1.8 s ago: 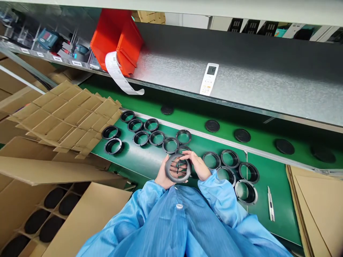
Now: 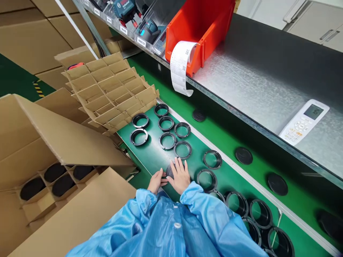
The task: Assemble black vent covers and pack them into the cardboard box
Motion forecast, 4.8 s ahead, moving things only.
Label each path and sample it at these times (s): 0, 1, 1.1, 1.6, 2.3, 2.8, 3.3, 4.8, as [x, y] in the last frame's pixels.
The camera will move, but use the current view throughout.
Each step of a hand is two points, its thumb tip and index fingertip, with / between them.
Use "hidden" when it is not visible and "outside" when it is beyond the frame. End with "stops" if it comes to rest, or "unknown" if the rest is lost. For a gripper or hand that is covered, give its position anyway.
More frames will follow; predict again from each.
black round vent cover: [173, 171] [159, 158] stops
black round vent cover: [199, 115] [197, 117] [199, 121] [186, 179] [198, 205] [201, 203] [198, 193] [207, 200]
left hand: [163, 166]/[165, 174] [148, 151]/[145, 154] [154, 149]/[150, 150] [179, 163]/[189, 161] [190, 186]/[201, 184] [193, 184]/[203, 179] [190, 174]/[200, 173] [222, 228]/[212, 179]
right hand: [167, 178]/[171, 161] [199, 115]/[200, 121] [200, 121]/[204, 128] [200, 182]/[198, 176] [229, 219]/[210, 197] [234, 216]/[216, 197] [220, 206]/[207, 188] [228, 198]/[209, 194]

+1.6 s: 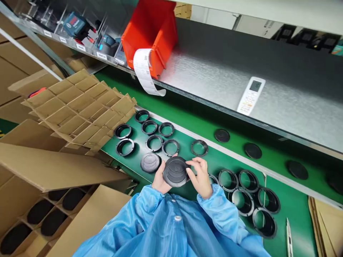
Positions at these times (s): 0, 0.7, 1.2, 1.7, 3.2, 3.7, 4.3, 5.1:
black round vent cover: [176, 171] [190, 189] [191, 186] [188, 180] [193, 181] [202, 189] [203, 189] [204, 183]
left hand: [166, 159]/[176, 156] [179, 176]/[192, 172] [181, 172]/[192, 167] [177, 166]/[188, 163] [208, 198]/[195, 163] [214, 209]/[209, 170] [217, 207]/[211, 166] [208, 198]/[218, 182]
right hand: [187, 170]/[186, 165] [216, 191]/[199, 180] [220, 188]/[204, 178] [207, 183]/[195, 173] [212, 175]/[196, 177] [211, 179]/[203, 180] [210, 178]/[201, 178] [215, 180]/[208, 178]

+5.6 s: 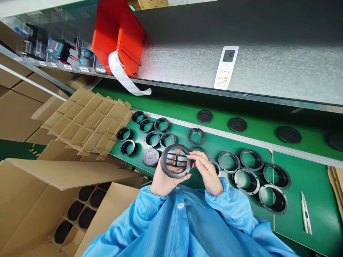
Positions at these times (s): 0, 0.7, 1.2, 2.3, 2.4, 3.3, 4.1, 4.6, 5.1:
black round vent cover: [176, 161] [176, 162] [196, 152] [195, 133] stops
black round vent cover: [205, 116] [205, 116] [205, 116] [191, 105] [190, 106] [124, 160] [126, 197] [142, 193] [126, 198]
left hand: [168, 154]/[183, 153] [169, 157]/[181, 157] [185, 146]/[186, 150] [178, 152]/[178, 154] [177, 153]/[177, 155] [152, 152]/[166, 145] [149, 165]/[166, 158] [150, 164]/[169, 159] [144, 175]/[163, 164]
right hand: [198, 162]/[188, 158] [180, 174]/[176, 163] [191, 160]/[199, 140] [200, 113]/[205, 114] [199, 110]/[204, 113] [176, 156]/[172, 144] [169, 161]/[166, 157] [179, 153]/[178, 150] [164, 164]/[161, 155]

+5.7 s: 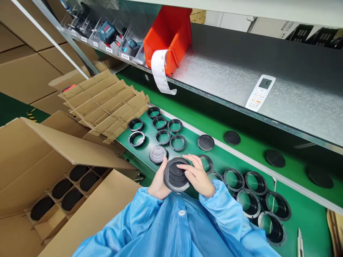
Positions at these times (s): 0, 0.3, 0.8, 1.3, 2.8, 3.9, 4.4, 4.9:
black round vent cover: [177, 174] [180, 171] [178, 165] [185, 152] [182, 143] stops
black round vent cover: [232, 137] [232, 137] [232, 137] [232, 137] [224, 131] [178, 170] [184, 179] [210, 165]
left hand: [168, 158]/[181, 158] [170, 154]/[182, 154] [170, 152]/[183, 158] [176, 145]/[179, 149] [182, 152]/[184, 145] [166, 157]/[178, 155] [179, 165]/[192, 170] [198, 159]/[197, 160]
right hand: [186, 172]/[178, 167] [189, 164]/[181, 165] [182, 173]/[180, 160] [179, 162]/[187, 143] [230, 131]/[230, 133] [187, 161]/[177, 163] [177, 194]/[182, 168] [200, 172]/[211, 156]

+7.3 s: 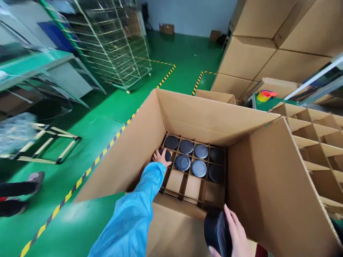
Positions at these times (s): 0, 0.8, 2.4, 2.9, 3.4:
black round vent cover: outside outside outside outside [228, 231]
black round vent cover: [217, 232] [213, 190] hidden hidden [251, 227]
right hand: [211, 230]/[225, 201] [203, 193]/[218, 186] outside unknown

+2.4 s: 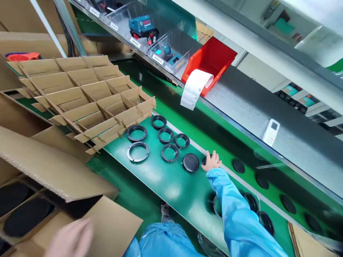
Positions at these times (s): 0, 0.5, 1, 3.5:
black round vent cover: [208, 162] [184, 186] [131, 242] hidden
black round vent cover: [191, 163] [196, 165] outside hidden
black round vent cover: [238, 166] hidden hidden [238, 155]

